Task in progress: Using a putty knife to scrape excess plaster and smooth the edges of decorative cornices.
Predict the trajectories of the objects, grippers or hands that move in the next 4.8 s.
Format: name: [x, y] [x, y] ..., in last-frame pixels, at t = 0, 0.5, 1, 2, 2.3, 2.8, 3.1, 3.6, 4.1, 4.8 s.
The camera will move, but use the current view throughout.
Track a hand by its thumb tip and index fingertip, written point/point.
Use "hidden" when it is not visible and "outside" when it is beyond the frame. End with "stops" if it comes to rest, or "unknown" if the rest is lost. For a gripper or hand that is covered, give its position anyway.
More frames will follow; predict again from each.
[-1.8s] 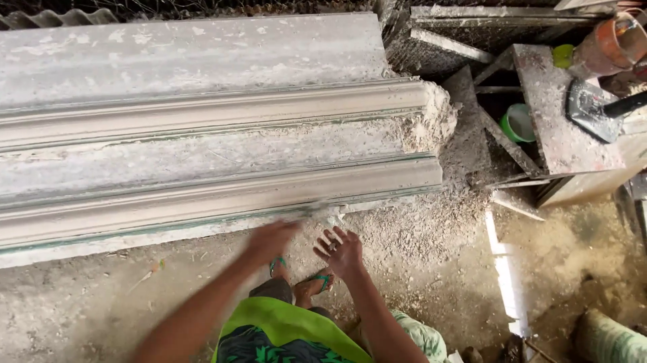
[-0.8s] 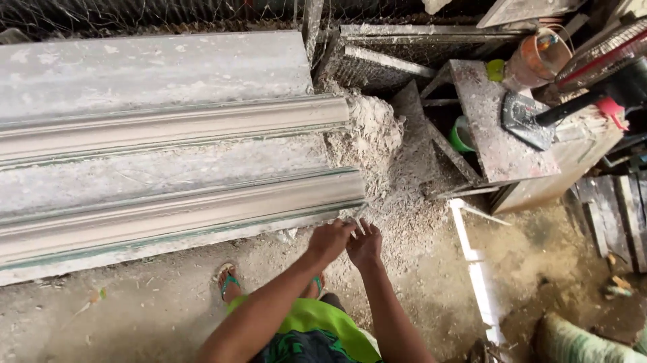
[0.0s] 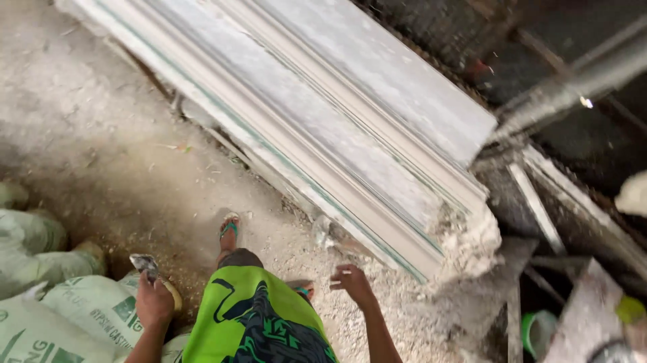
metal putty knife with plaster-speckled handle: [147, 269] [94, 216] [21, 106] outside outside outside outside outside outside outside
left hand: [157, 280]/[144, 270] [97, 229]/[85, 221] [22, 122]/[25, 119] outside outside outside outside outside outside outside
right hand: [335, 270]/[336, 268] [191, 191]/[196, 191] [65, 84]/[70, 96] outside outside outside outside outside outside outside

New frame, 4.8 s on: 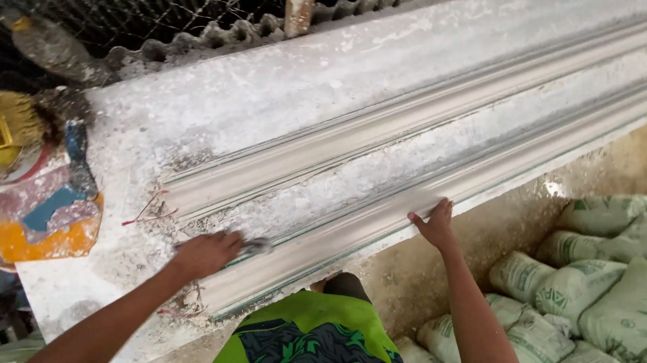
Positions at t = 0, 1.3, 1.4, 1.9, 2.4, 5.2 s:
metal putty knife with plaster-speckled handle: [246, 246] [495, 142] [476, 149] [587, 99] [611, 90] [487, 233]
left hand: [233, 254]/[239, 241] [495, 146]/[487, 140] [478, 153]/[466, 145] [581, 99]/[577, 100] [603, 90]/[601, 91] [509, 232]/[492, 237]
right hand: [407, 215]/[446, 200] [532, 177]/[539, 167] [546, 158]/[564, 150] [557, 160]/[549, 151] outside [518, 181]/[523, 178]

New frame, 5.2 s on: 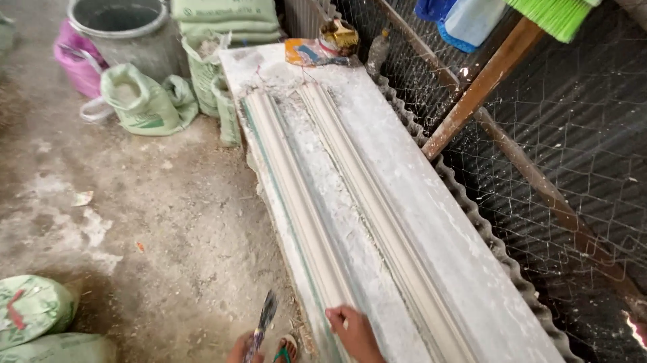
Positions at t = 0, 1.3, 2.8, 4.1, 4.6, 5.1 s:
metal putty knife with plaster-speckled handle: [264, 321] [313, 109] [387, 264] outside outside outside
left hand: [262, 351]/[257, 332] [316, 116]/[313, 122] [371, 261]/[382, 264] outside outside outside
right hand: [329, 312]/[333, 326] [371, 189]/[379, 179] [398, 322]/[415, 323] outside outside outside

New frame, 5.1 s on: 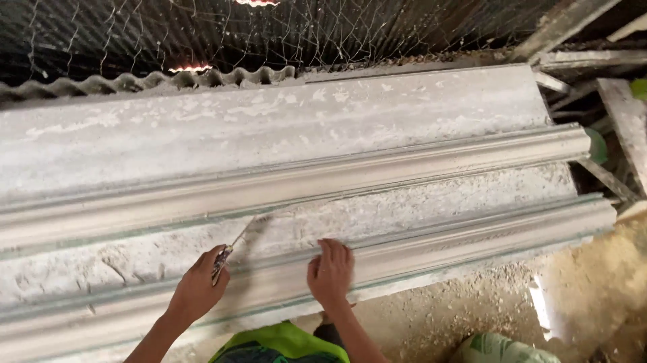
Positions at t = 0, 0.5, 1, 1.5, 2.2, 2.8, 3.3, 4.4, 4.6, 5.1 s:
metal putty knife with plaster-speckled handle: [231, 247] [344, 220] [373, 204] [375, 198] [310, 207] [326, 216] [466, 186] [565, 169] [614, 161] [555, 191]
left hand: [225, 269]/[225, 249] [368, 235]/[337, 224] [405, 209]/[374, 212] [400, 196]/[386, 203] [338, 201]/[332, 207] [319, 247]/[324, 228] [459, 208]/[466, 197] [562, 180]/[566, 172] [611, 176]/[611, 169] [560, 211]/[547, 194]
right hand: [319, 254]/[317, 242] [416, 196]/[415, 182] [401, 180]/[399, 158] [406, 180]/[400, 156] [404, 180]/[398, 157] [490, 204]/[496, 186] [511, 218]/[519, 202] [617, 176]/[608, 169] [616, 175]/[602, 171] [598, 183]/[588, 179]

